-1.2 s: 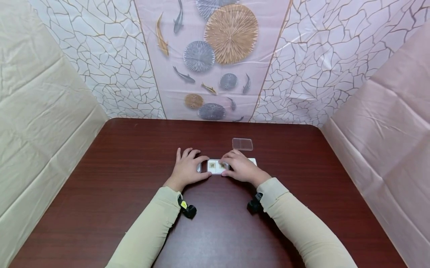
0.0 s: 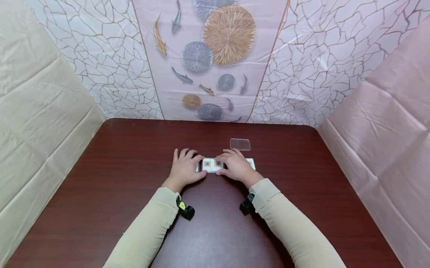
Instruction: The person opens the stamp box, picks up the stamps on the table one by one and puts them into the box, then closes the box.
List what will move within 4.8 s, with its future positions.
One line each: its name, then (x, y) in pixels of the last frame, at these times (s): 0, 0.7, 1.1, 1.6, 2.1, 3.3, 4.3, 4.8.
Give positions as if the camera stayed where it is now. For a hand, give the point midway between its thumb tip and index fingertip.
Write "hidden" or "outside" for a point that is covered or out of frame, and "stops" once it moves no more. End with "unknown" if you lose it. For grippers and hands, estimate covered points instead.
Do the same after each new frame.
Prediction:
clear plastic box lid: (240, 144) (240, 144) (241, 144) (241, 145) (243, 151) (243, 164) stops
left hand: (210, 164) (210, 161) (221, 163) (233, 166) (240, 165) stops
right hand: (220, 166) (235, 150) (247, 144) (246, 145) (249, 151) (251, 164) stops

